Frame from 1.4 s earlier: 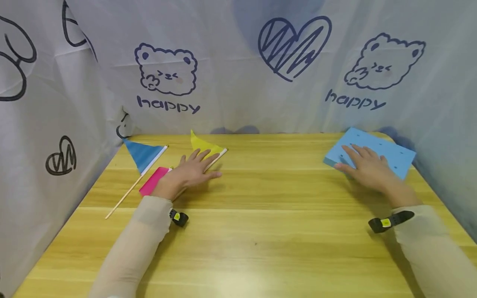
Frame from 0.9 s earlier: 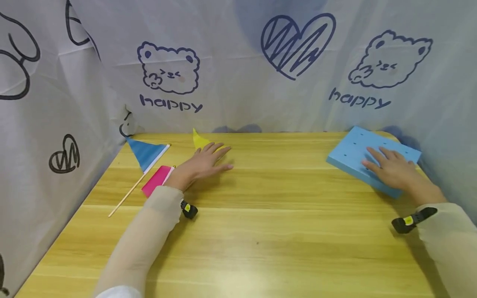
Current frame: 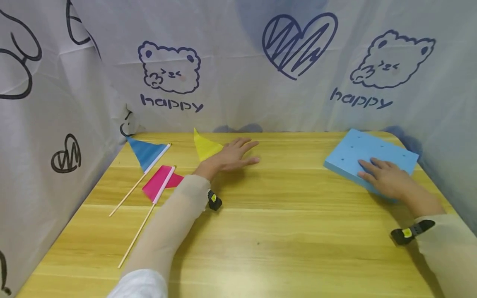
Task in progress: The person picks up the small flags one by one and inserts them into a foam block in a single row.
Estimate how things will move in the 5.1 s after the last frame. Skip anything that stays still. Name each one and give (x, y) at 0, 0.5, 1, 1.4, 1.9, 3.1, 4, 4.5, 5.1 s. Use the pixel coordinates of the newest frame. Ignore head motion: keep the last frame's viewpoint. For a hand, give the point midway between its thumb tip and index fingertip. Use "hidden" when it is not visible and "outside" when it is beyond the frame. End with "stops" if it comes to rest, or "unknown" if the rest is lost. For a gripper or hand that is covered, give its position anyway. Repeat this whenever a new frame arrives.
light blue foam block: (371, 161) (362, 167) (353, 174) (347, 178) (346, 181) (325, 189) (287, 193) (272, 196) (270, 197)
left hand: (256, 149) (275, 152) (297, 156) unknown
right hand: (351, 165) (342, 174) (335, 181) (332, 186) (340, 182) (324, 193) (291, 203) (279, 206) unknown

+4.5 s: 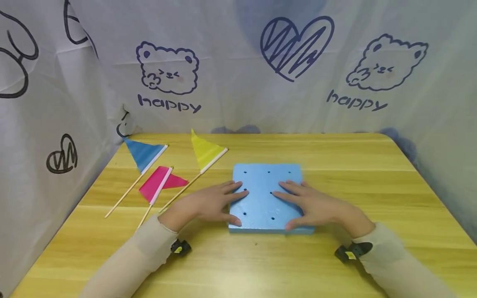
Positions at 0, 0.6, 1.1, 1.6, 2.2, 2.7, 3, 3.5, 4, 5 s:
small yellow flag: (209, 156) (209, 156) (209, 156) (209, 156) (209, 157) (212, 158) (210, 153) (219, 146) (223, 136) (243, 105)
left hand: (244, 204) (227, 188) (207, 177) (198, 179) (196, 181) (195, 180) (195, 178) (199, 172) (203, 165) (236, 143)

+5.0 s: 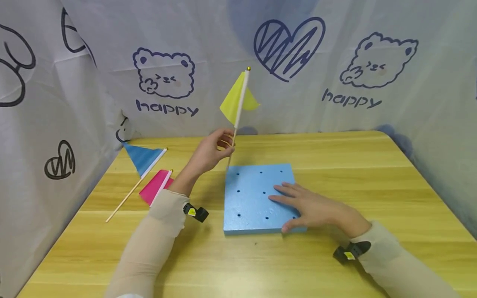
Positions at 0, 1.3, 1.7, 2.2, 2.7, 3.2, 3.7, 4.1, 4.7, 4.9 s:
small yellow flag: (238, 106) (256, 90) (261, 94) (272, 100) (276, 107) stops
left hand: (233, 144) (267, 127) (272, 129) (278, 136) (280, 142) (280, 145) (280, 144) (275, 146) (260, 150) (253, 152)

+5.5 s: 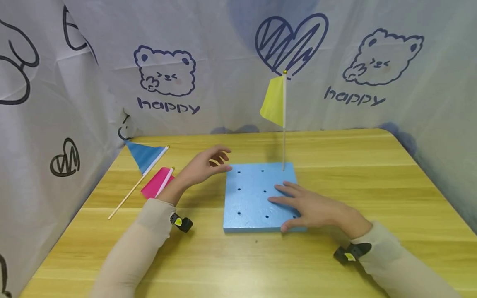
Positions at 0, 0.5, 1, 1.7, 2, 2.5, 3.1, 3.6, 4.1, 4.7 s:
left hand: (231, 159) (211, 168) (188, 177) (168, 191) (163, 196) (158, 205) (156, 205) (152, 205) (150, 202) (147, 197)

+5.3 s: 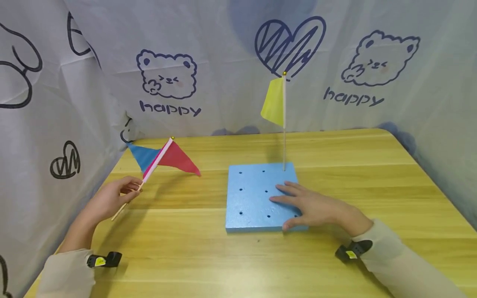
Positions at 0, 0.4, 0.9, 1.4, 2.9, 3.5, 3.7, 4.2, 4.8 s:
small pink flag: (164, 160) (158, 149) (173, 134) (181, 121) (213, 100) (227, 100) (233, 102) (239, 104) (250, 111)
left hand: (147, 186) (153, 178) (171, 164) (186, 153) (226, 130) (242, 127) (246, 128) (252, 130) (258, 140)

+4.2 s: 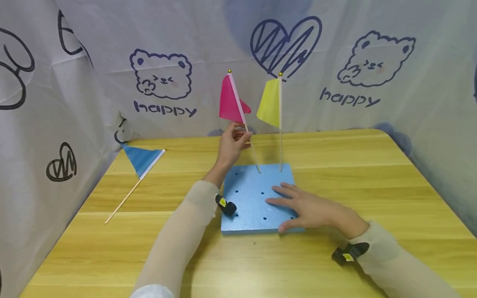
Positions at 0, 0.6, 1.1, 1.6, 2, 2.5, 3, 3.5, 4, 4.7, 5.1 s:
small pink flag: (235, 104) (246, 111) (250, 110) stops
left hand: (248, 131) (254, 141) (258, 139) (257, 140) (257, 140) (252, 143) (239, 148) (220, 149) (202, 157) (174, 164) (159, 168)

